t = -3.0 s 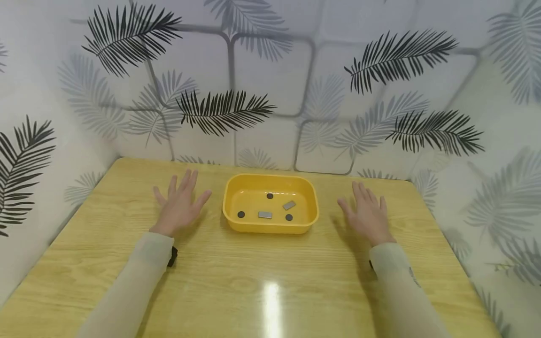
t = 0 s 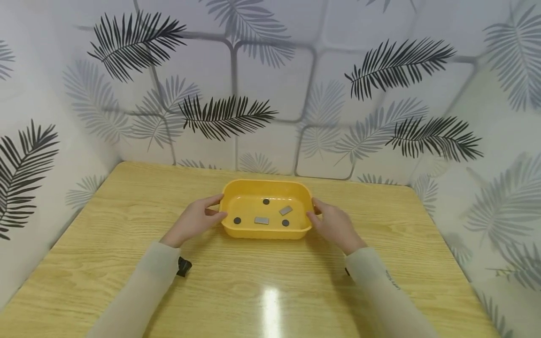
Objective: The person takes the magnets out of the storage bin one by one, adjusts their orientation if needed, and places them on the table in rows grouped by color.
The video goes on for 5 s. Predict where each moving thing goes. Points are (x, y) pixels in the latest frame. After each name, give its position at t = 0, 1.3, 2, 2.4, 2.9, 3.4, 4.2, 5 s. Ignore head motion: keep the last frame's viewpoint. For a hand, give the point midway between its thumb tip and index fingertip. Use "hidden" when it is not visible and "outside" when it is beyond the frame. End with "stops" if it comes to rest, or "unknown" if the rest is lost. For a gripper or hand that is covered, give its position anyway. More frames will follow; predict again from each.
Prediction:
yellow plastic storage bin: (266, 209) (251, 210) (243, 209) (238, 208) stops
silver rectangular magnet: (262, 221) (247, 222) (240, 220) (235, 220) stops
silver rectangular magnet: (286, 210) (272, 211) (265, 210) (260, 210) (257, 210) (257, 210) (257, 210) hidden
black round magnet: (286, 223) (271, 223) (263, 223) (259, 223) stops
left hand: (230, 201) (214, 203) (206, 200) (202, 200) stops
right hand: (309, 202) (294, 203) (287, 203) (282, 204) (280, 202) (269, 189) (247, 187) (232, 206)

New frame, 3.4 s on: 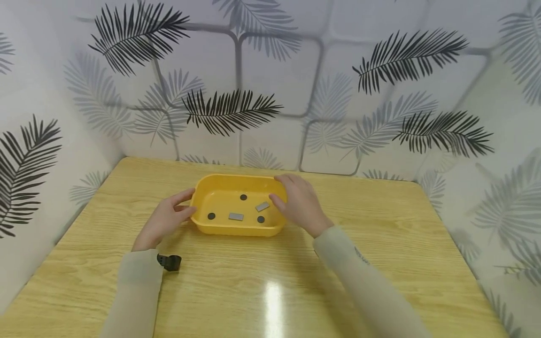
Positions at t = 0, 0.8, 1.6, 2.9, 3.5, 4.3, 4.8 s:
silver rectangular magnet: (236, 217) (236, 217) (236, 217) hidden hidden (232, 213) (228, 208)
right hand: (274, 185) (251, 184) (236, 203) (239, 217) (236, 218) (233, 211) (232, 207)

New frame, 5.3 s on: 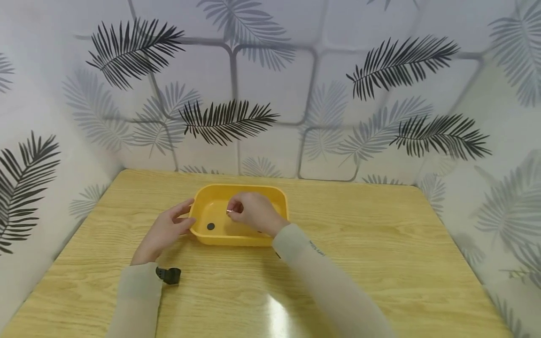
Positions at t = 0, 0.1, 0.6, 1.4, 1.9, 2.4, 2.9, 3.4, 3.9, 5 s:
silver rectangular magnet: (230, 211) (232, 210) (241, 208) (271, 193) (286, 189) (300, 194) (302, 201) (305, 210) (307, 214) (306, 214)
right hand: (234, 212) (236, 211) (244, 208) (273, 194) (286, 188) (296, 188) (300, 195) (304, 203) (305, 206) (304, 211)

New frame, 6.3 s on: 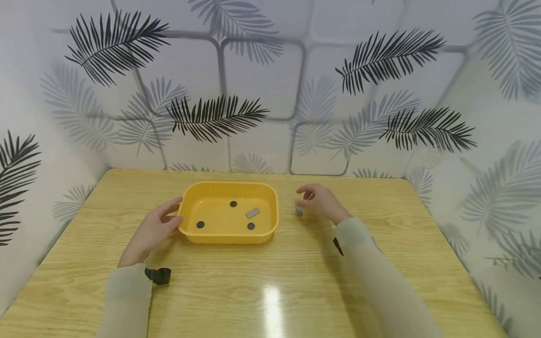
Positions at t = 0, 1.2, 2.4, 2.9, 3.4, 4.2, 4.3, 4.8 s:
silver rectangular magnet: (252, 213) (252, 213) hidden hidden hidden hidden hidden (239, 215)
right hand: (296, 195) (253, 196) (254, 208) (246, 209) (242, 211) (241, 218) stops

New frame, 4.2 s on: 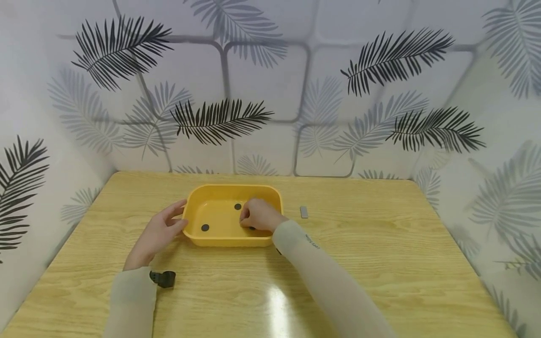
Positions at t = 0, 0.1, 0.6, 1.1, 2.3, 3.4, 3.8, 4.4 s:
silver rectangular magnet: hidden hidden (244, 218) (242, 214) (236, 210) (236, 212) (237, 208) (240, 206)
black round magnet: (254, 228) (254, 228) hidden hidden (239, 215) (234, 215) (234, 213) (235, 207)
right hand: (246, 220) (245, 220) (245, 219) (245, 213) (242, 208) (243, 212) (243, 209) (246, 207)

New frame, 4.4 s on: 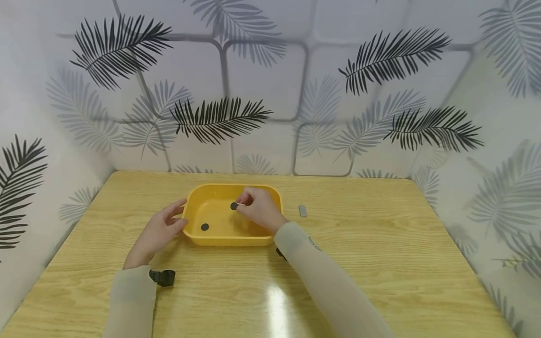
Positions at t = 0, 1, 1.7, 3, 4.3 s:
silver rectangular magnet: (239, 204) (239, 205) (239, 206) (243, 196) (242, 191)
black round magnet: (234, 206) (236, 207) (235, 209) (226, 236) (226, 236)
right hand: (245, 205) (244, 207) (243, 208) (239, 200) (245, 190)

